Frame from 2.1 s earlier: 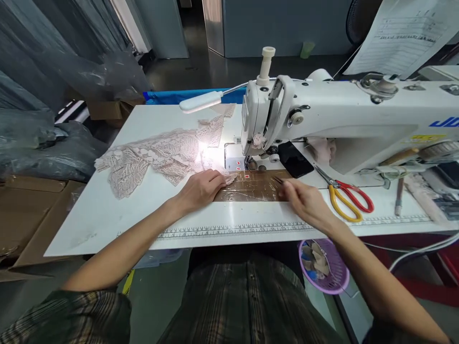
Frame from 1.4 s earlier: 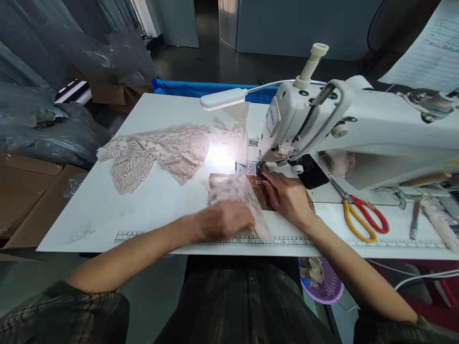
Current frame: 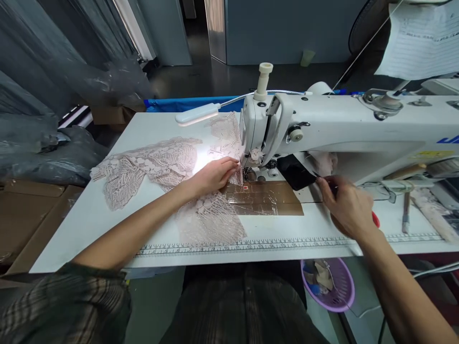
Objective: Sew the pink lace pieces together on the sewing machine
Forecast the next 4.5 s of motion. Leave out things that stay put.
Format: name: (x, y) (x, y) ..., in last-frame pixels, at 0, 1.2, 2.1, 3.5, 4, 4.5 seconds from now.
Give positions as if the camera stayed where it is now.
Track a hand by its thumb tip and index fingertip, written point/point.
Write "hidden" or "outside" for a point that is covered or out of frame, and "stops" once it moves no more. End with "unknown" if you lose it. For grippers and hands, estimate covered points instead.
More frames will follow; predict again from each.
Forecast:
chain of sewn pink lace pieces: (227, 141) (219, 140) (216, 139) stops
left hand: (235, 173)/(236, 174) (238, 171)/(242, 174) (227, 180)/(230, 182) (240, 174)/(241, 175) (236, 178)/(242, 184) (237, 179)/(242, 182)

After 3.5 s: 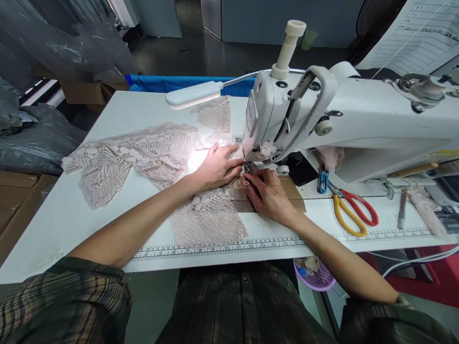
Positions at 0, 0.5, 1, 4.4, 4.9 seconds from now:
left hand: (241, 168)/(241, 168) (237, 173)/(243, 179) (238, 173)/(243, 176) unknown
right hand: (250, 187)/(242, 176) (249, 189)/(244, 176) (249, 189)/(246, 176) (270, 220)/(254, 202) (268, 221)/(253, 202)

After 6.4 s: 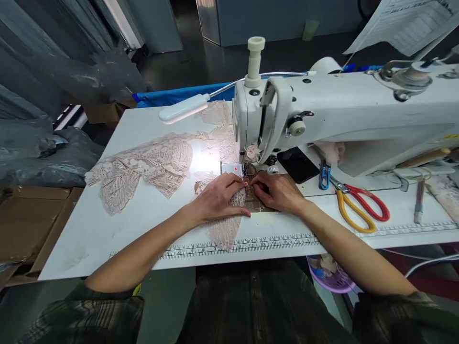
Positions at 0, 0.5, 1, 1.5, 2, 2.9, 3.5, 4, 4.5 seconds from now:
pink lace piece: (227, 218) (224, 212) (221, 215) (219, 216) (221, 213) (215, 208) (224, 200) (227, 202) (226, 206)
left hand: (251, 213)/(247, 191) (230, 191)/(239, 198) (239, 191)/(235, 182) (240, 195)/(239, 180) (241, 192)/(238, 177) (230, 196)/(231, 177) (237, 185)/(233, 188) (236, 179)/(232, 182) (242, 189)/(232, 178)
right hand: (256, 187)/(253, 188) (247, 195)/(239, 179) (245, 188)/(243, 188) (254, 184)/(257, 187) (242, 195)/(248, 195) (268, 196)/(268, 197) (241, 191)/(239, 190) (240, 190)/(245, 193) (242, 183)/(245, 188)

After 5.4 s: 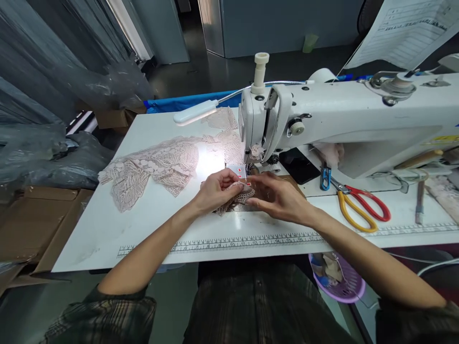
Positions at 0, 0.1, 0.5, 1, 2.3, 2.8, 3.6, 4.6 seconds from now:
pink lace piece: (235, 197) (233, 199) (232, 193) (238, 190) (236, 196) (237, 196) (238, 196) (245, 219)
left hand: (247, 188)/(240, 186) (244, 190)/(240, 190) (234, 178)/(232, 173) (233, 193)/(227, 194) (245, 190)/(236, 188) (242, 195)/(231, 199) (243, 193)/(239, 188) (247, 224)/(243, 228)
right hand: (248, 203)/(247, 182) (244, 193)/(239, 186) (245, 186)/(247, 189) (249, 185)/(246, 185) (243, 190)/(244, 191) (242, 191)/(238, 190) (245, 184)/(249, 187) (269, 195)/(270, 197)

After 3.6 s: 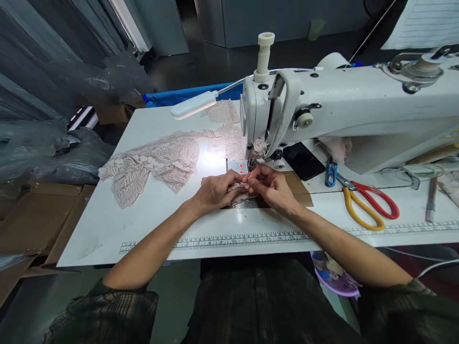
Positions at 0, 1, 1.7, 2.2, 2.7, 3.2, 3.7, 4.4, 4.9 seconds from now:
pink lace piece: (240, 193) (246, 217) (252, 219) (256, 212) (259, 215) (235, 213) (236, 203) (230, 206) (238, 209)
left hand: (245, 190)/(240, 184) (249, 221)/(244, 226) (246, 209)/(244, 200) (237, 203)/(236, 204) (257, 207)/(248, 217) (246, 209)/(233, 205) (234, 190)/(227, 182) (235, 192)/(228, 173) (238, 194)/(240, 191)
right hand: (247, 181)/(250, 183) (272, 193)/(273, 194) (265, 195)/(267, 197) (282, 185)/(287, 189) (315, 177)/(318, 183) (243, 209)/(238, 198) (244, 189)/(240, 179) (236, 188)/(233, 187) (245, 184)/(244, 189)

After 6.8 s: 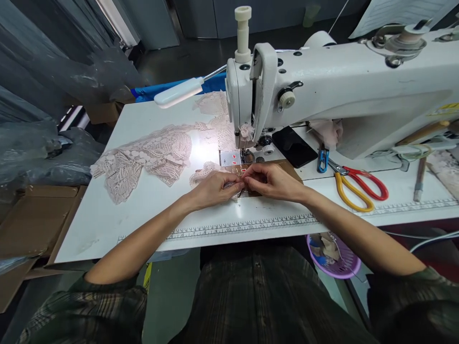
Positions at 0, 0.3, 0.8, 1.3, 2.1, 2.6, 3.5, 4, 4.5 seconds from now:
left hand: (244, 187)/(237, 197) (244, 184)/(236, 195) (243, 183)/(236, 194) (242, 178)/(243, 183) (241, 178)/(239, 188) (243, 180)/(243, 185) (241, 181)/(239, 184) (244, 189)/(241, 194) (247, 186)/(242, 191)
right hand: (246, 184)/(245, 185) (244, 183)/(247, 183) (243, 182)/(244, 183) (246, 173)/(249, 177) (244, 183)/(243, 183) (246, 180)/(248, 182) (244, 178)/(246, 175) (246, 189)/(241, 190) (262, 173)/(262, 171)

